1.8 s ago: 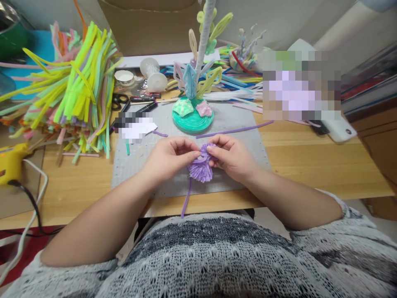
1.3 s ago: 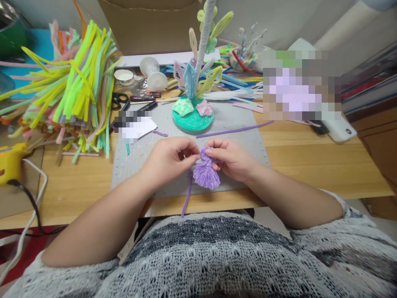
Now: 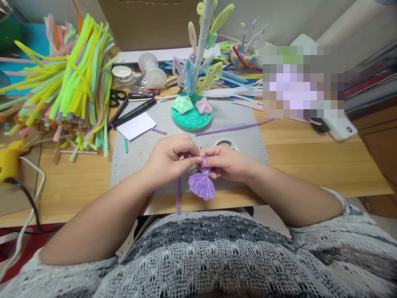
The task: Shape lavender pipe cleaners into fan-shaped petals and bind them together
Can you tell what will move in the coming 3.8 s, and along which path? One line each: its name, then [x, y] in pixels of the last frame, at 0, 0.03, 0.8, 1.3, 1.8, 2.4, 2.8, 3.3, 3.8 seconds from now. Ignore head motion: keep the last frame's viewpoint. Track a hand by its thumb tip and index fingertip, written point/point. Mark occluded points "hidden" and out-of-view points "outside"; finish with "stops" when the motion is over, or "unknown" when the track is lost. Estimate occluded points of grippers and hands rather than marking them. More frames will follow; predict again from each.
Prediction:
lavender pipe cleaner fan petal bundle: [203, 178] [203, 178] [195, 176] [199, 145] [196, 137] [197, 138] [197, 137] stops
left hand: [203, 158]/[199, 163] [202, 157]/[198, 162] [197, 150]/[193, 155] [198, 147]/[188, 137] unknown
right hand: [199, 165]/[200, 167] [199, 164]/[200, 167] [196, 164]/[199, 167] [209, 137]/[209, 138] [209, 141]/[210, 140] [205, 153]/[206, 152] [204, 152]/[206, 150] [203, 145]/[205, 147] [204, 145]/[204, 147]

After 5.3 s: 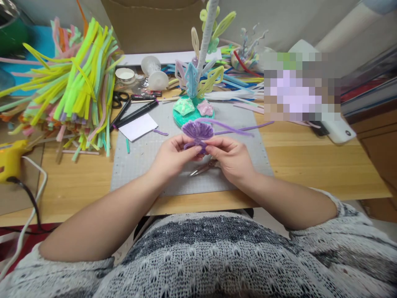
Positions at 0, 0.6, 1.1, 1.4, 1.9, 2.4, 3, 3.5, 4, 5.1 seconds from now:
lavender pipe cleaner fan petal bundle: [198, 136] [199, 137] [200, 138] [203, 136] [202, 135] [205, 139] [202, 134] [211, 139] [207, 139] [209, 141]
left hand: [206, 149]/[198, 146] [207, 150]/[201, 146] [208, 152]/[201, 148] [207, 150]/[198, 145] [204, 147]/[197, 146] [203, 149]/[199, 154] [194, 142]/[195, 146] [203, 148]/[207, 152] [197, 144]/[201, 148] [199, 145]/[200, 151]
right hand: [204, 149]/[205, 144] [201, 149]/[203, 150] [202, 148]/[208, 151] [203, 147]/[208, 150] [202, 148]/[205, 151] [220, 132]/[218, 116] [264, 97]/[240, 109] [215, 140]/[208, 142] [202, 151]/[200, 149] [204, 150]/[203, 152]

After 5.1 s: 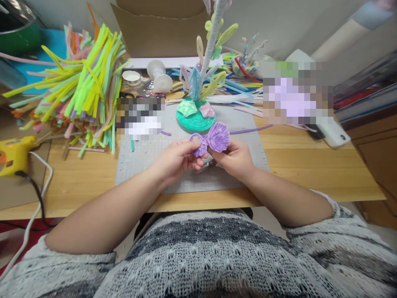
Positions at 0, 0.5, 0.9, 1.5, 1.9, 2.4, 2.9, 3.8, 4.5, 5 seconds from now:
lavender pipe cleaner fan petal bundle: [212, 141] [215, 147] [216, 146] [218, 145] [217, 146] [218, 145] [217, 145] [212, 138] [204, 138] [206, 140]
left hand: [202, 144]/[203, 149] [208, 146]/[203, 154] [209, 147]/[203, 151] [210, 150]/[203, 151] [209, 149]/[202, 151] [209, 149]/[201, 151] [209, 148]/[202, 151] [205, 142]/[199, 147] [211, 154]/[205, 148] [208, 147]/[204, 145]
right hand: [207, 149]/[206, 150] [210, 148]/[209, 151] [210, 151]/[209, 149] [214, 153]/[213, 151] [215, 153]/[214, 154] [211, 151]/[212, 151] [212, 153]/[211, 153] [215, 140]/[215, 138] [208, 147]/[208, 148] [214, 145]/[211, 140]

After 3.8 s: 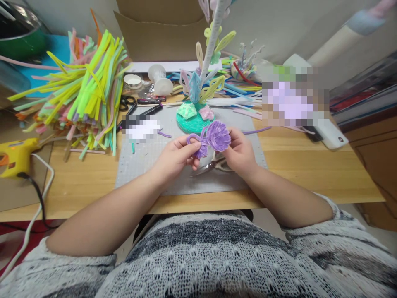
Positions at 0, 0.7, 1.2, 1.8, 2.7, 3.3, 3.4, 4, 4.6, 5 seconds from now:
lavender pipe cleaner fan petal bundle: [212, 140] [204, 140] [205, 142] [212, 159] [210, 161] [209, 161] [209, 162] [208, 160] [183, 144] [189, 145]
left hand: [205, 145]/[199, 149] [210, 156]/[205, 150] [208, 149]/[204, 147] [203, 159]/[210, 162] [213, 154]/[203, 157] [210, 155]/[204, 157] [211, 153]/[203, 156] [209, 153]/[206, 156] [189, 139]/[189, 136] [184, 136]/[192, 135]
right hand: [214, 142]/[214, 141] [208, 150]/[207, 151] [213, 147]/[211, 143] [219, 145]/[210, 152] [208, 148]/[211, 154] [204, 158]/[212, 156] [204, 158]/[213, 156] [208, 147]/[211, 152] [239, 141]/[223, 148] [267, 102]/[252, 113]

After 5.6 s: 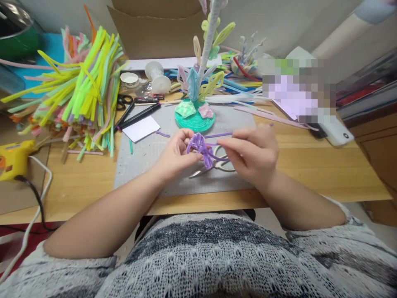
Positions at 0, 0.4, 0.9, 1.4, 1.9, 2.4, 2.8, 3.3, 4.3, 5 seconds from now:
lavender pipe cleaner fan petal bundle: [201, 149] [204, 150] [206, 153] [206, 154] [208, 156] [205, 151] [205, 152] stops
left hand: [205, 157]/[195, 140] [211, 161]/[197, 141] [211, 154]/[206, 144] [210, 153]/[208, 147] [212, 156]/[208, 150] [208, 148]/[203, 143] [209, 150]/[206, 145] [212, 157]/[206, 149] [212, 155]/[206, 148] [210, 153]/[207, 139]
right hand: [225, 145]/[218, 143] [220, 151]/[214, 149] [217, 151]/[212, 153] [219, 151]/[215, 154] [215, 154]/[212, 155] [228, 148]/[217, 140] [221, 154]/[213, 152] [216, 159]/[212, 156] [216, 156]/[209, 156] [208, 148]/[210, 147]

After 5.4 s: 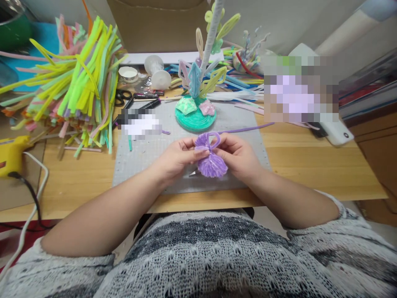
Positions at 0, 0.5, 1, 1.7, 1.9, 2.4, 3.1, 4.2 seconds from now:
left hand: [212, 152]/[210, 146] [208, 148]/[208, 150] [204, 145]/[201, 147] [207, 148]/[204, 149] [209, 147]/[201, 149] [212, 153]/[203, 157] [213, 158]/[206, 154] [213, 159]/[215, 154]

